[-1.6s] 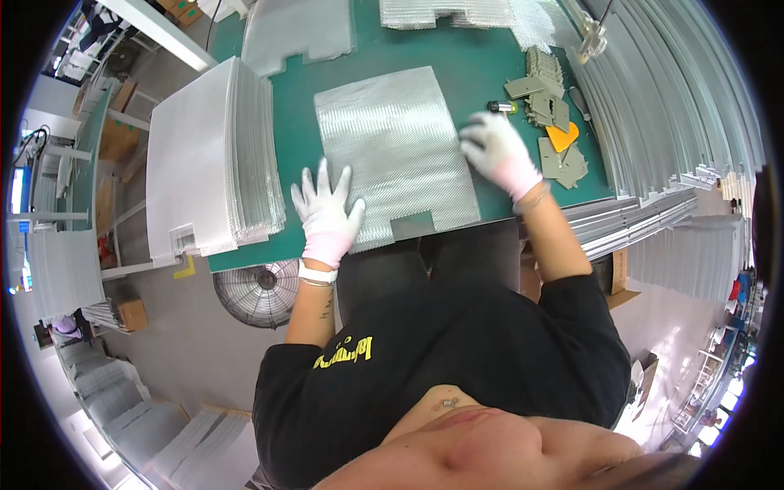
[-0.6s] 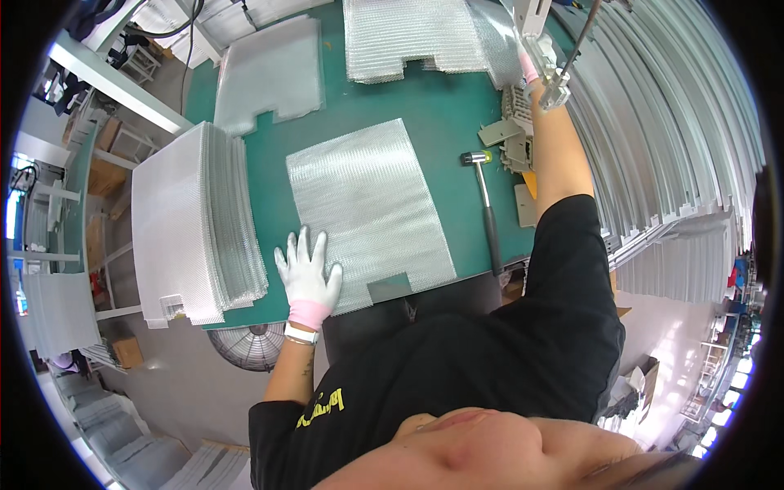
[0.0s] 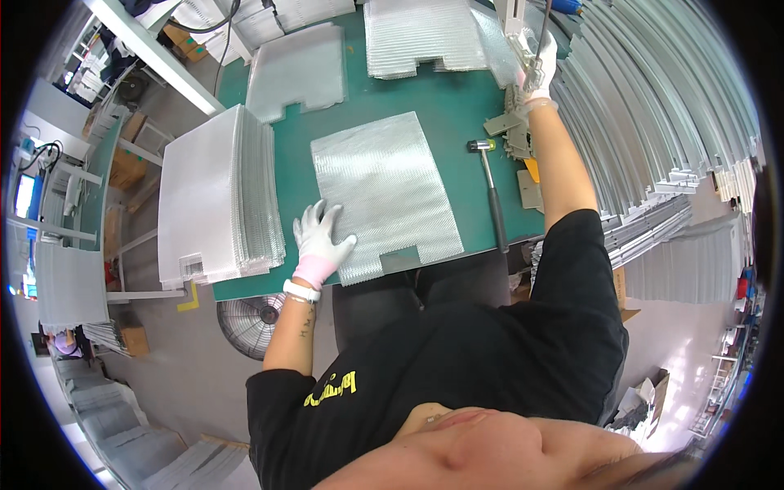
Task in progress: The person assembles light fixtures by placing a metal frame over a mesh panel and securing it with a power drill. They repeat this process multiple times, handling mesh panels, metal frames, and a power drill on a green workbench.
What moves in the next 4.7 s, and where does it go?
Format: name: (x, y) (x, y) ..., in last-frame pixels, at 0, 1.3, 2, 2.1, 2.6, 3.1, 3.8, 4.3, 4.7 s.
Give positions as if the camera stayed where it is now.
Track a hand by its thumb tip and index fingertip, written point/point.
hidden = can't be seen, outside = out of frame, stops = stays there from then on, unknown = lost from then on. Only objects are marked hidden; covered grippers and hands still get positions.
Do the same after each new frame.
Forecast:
thin expanded metal mesh sheet: (496, 43) outside outside outside (418, 15) (308, 167) (365, 189) (371, 199) (376, 199)
left hand: (352, 241)/(337, 208) (364, 231)/(346, 201) unknown
right hand: (511, 34)/(539, 31) outside outside (499, 3)/(509, 1) (483, 40)/(485, 25) (407, 216)/(406, 205) (447, 226)/(459, 174) (439, 229)/(444, 192) (440, 230)/(443, 199)

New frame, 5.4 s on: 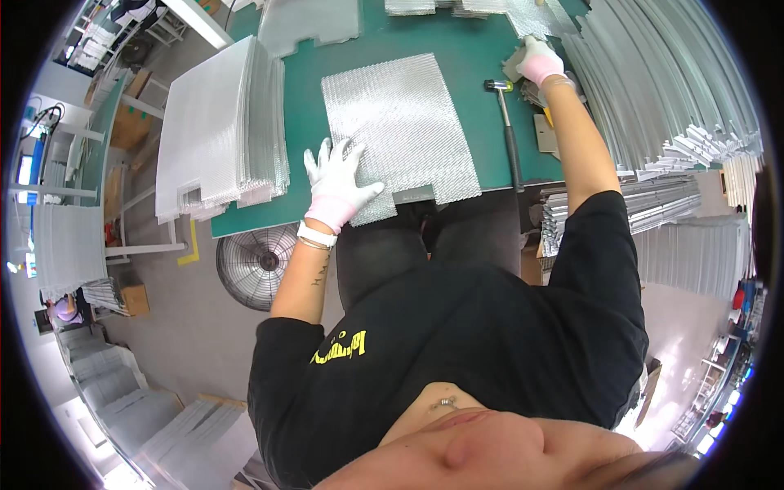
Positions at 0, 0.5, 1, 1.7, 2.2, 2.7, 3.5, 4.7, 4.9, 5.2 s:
notched metal mesh panel: (399, 135) (395, 139) (398, 143) (394, 146) (395, 146) (400, 160) (404, 140) (399, 131) stops
grey-green plastic latch plate: (516, 64) (480, 180) (415, 216) (405, 224) (406, 219) (446, 232) (417, 190) stops
bendable aluminium frame strip: hidden hidden hidden hidden hidden hidden hidden (461, 216) (430, 256) (443, 282)
left hand: (378, 186)/(360, 146) (381, 253)/(393, 245) (389, 214)/(399, 215) (402, 226)/(410, 229) (407, 264)/(414, 270) (436, 208)/(450, 169) (409, 175)/(435, 151) (451, 221)/(463, 208) (278, 225)/(307, 224) (293, 230)/(331, 240)
right hand: (523, 60)/(522, 43) (478, 199)/(473, 185) (428, 225)/(417, 222) (442, 206)/(436, 213) (427, 222)/(416, 223) (459, 219)/(443, 216) (458, 224)/(455, 216) (446, 271)/(448, 266) (577, 216)/(553, 204) (686, 223)/(675, 219)

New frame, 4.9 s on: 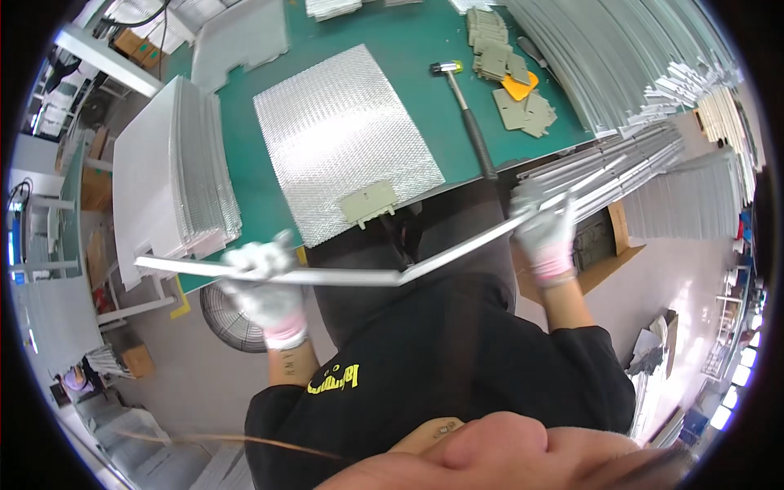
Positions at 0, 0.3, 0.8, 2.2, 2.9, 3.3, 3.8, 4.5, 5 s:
notched metal mesh panel: (343, 141) (343, 141) (343, 141) (333, 120) (338, 134) (345, 120) (313, 115) outside outside
grey-green plastic latch plate: (369, 201) (369, 201) (369, 201) (344, 179) (360, 186) (375, 204) (381, 269) (278, 96) (330, 71)
bendable aluminium frame strip: (402, 277) (414, 313) (472, 312) (459, 251) (486, 275) (488, 274) (489, 288) (351, 221) (361, 198)
left hand: (225, 278)/(256, 271) (246, 279)/(289, 280) (299, 267)/(330, 267) (404, 141)/(415, 135) (278, 208)/(285, 183) (309, 223)/(279, 182) (278, 293)/(223, 256) (163, 172)/(137, 168) (205, 145)/(181, 128)
right hand: (564, 192)/(535, 184) (691, 176)/(677, 174) (450, 96)/(439, 102) (442, 197)/(433, 165) (417, 139)/(408, 134) (447, 155)/(433, 140) (473, 189)/(451, 151) (479, 39)/outside (483, 30)/outside

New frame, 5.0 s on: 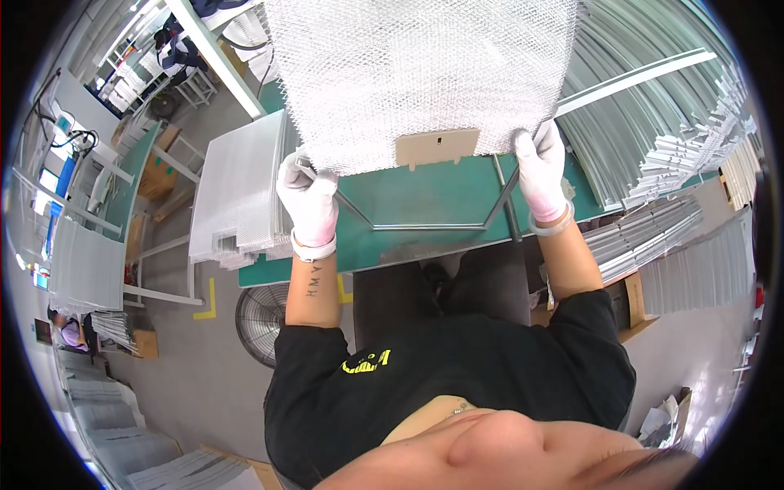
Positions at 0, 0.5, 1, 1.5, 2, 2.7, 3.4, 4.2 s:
notched metal mesh panel: (423, 71) (422, 66) (420, 71) (422, 71) (420, 73) (414, 78) (410, 101) (426, 165)
grey-green plastic latch plate: (437, 147) (430, 150) (432, 151) (435, 145) (433, 148) (433, 159) (430, 184) (429, 228)
left hand: (329, 167)/(313, 149) (323, 159)/(305, 143) (320, 167)/(303, 140) (326, 167)/(308, 138) (321, 172)/(305, 147) (326, 175)/(311, 139) (360, 197)/(348, 175) (378, 236)/(371, 218)
right hand: (516, 129)/(518, 105) (515, 136)/(517, 111) (513, 138)/(519, 110) (514, 136)/(520, 107) (514, 139)/(520, 110) (513, 147)/(520, 112) (491, 177)/(492, 154) (478, 223)/(477, 209)

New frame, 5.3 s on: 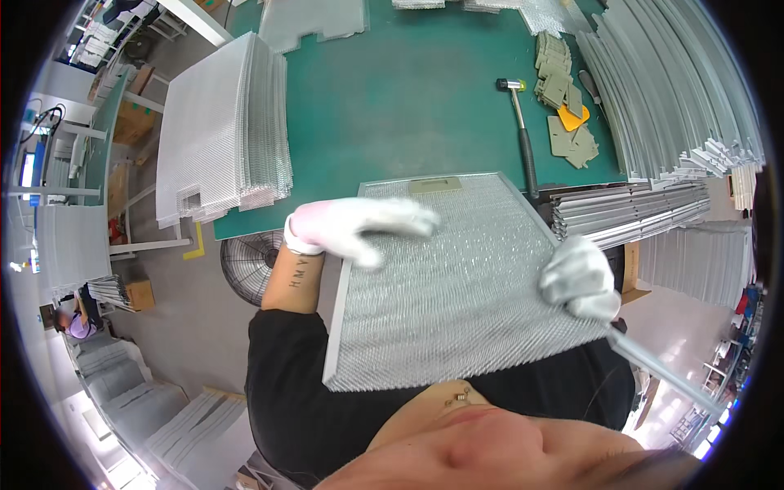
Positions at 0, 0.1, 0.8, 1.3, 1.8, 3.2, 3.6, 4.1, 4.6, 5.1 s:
notched metal mesh panel: (456, 282) (457, 283) (454, 274) (461, 237) (465, 279) (439, 111) (436, 136) (417, 154) (408, 140) (399, 131)
grey-green plastic latch plate: (435, 185) (443, 185) (444, 176) (444, 166) (433, 181) (446, 183) (442, 196) (427, 208) (402, 209) (392, 205)
bendable aluminium frame strip: (435, 178) (442, 175) (474, 174) (442, 160) (436, 168) (451, 191) (444, 206) (428, 216) (403, 216) (393, 213)
left hand: (378, 269)/(417, 226) (418, 239)/(429, 192) (417, 171)/(436, 186) (361, 291)/(372, 277) (389, 219)/(403, 190) (290, 105)/(281, 98) (297, 117)/(285, 97) (328, 116)/(302, 96) (322, 90)/(250, 70) (317, 92)/(275, 66)
right hand: (573, 312)/(570, 291) (554, 326)/(566, 307) (559, 301)/(569, 287) (597, 252)/(599, 228) (576, 308)/(580, 290) (577, 87)/(575, 22) (600, 102)/(561, 58) (513, 111)/(438, 80) (499, 90)/(414, 58) (489, 80)/(413, 51)

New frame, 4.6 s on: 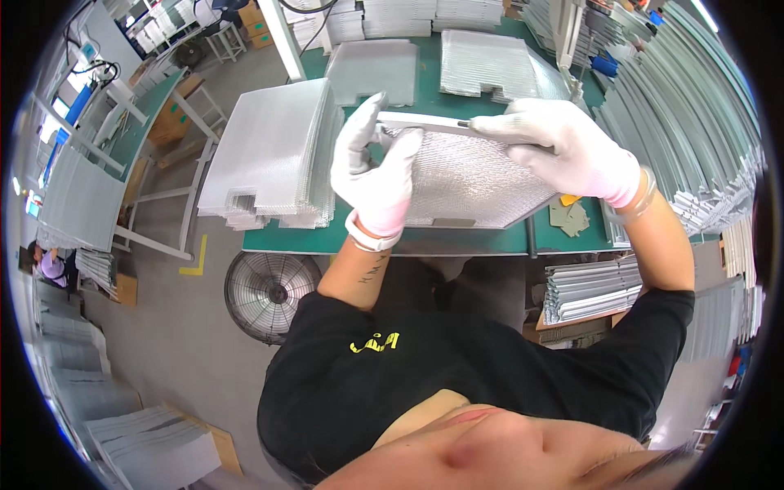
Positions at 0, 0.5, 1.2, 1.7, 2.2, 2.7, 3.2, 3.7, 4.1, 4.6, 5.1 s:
notched metal mesh panel: (466, 175) (459, 171) (461, 169) (462, 177) (457, 180) (456, 177) (456, 185) (457, 181) (458, 191) (470, 158) (431, 158)
grey-green plastic latch plate: (453, 222) (444, 221) (448, 219) (450, 218) (452, 219) (456, 217) (458, 218) (458, 218) (462, 219) (462, 217) (374, 149)
bendable aluminium frame strip: (453, 227) (443, 227) (447, 224) (449, 223) (452, 223) (455, 223) (456, 222) (457, 222) (461, 224) (460, 224) (364, 143)
black-handled mallet: (530, 230) (530, 230) (530, 230) (530, 230) (530, 230) (530, 230) (530, 230) (530, 230) (530, 230) (530, 230) (555, 202)
left hand: (412, 132)/(372, 101) (404, 135)/(381, 107) (399, 126)/(381, 101) (389, 131)/(371, 106) (387, 127)/(378, 102) (390, 134)/(382, 106) (386, 143)/(374, 117) (383, 142)/(374, 118) (400, 154)/(375, 135) (371, 115)/(359, 90) (536, 190)/(555, 178)
right hand: (523, 152)/(480, 124) (517, 145)/(479, 120) (510, 137)/(480, 117) (433, 136)/(430, 115) (437, 125)/(443, 111) (481, 126)/(475, 114) (458, 151)/(462, 134) (460, 147)/(460, 133) (454, 158)/(465, 146) (607, 154)/(610, 134) (555, 230)/(559, 210)

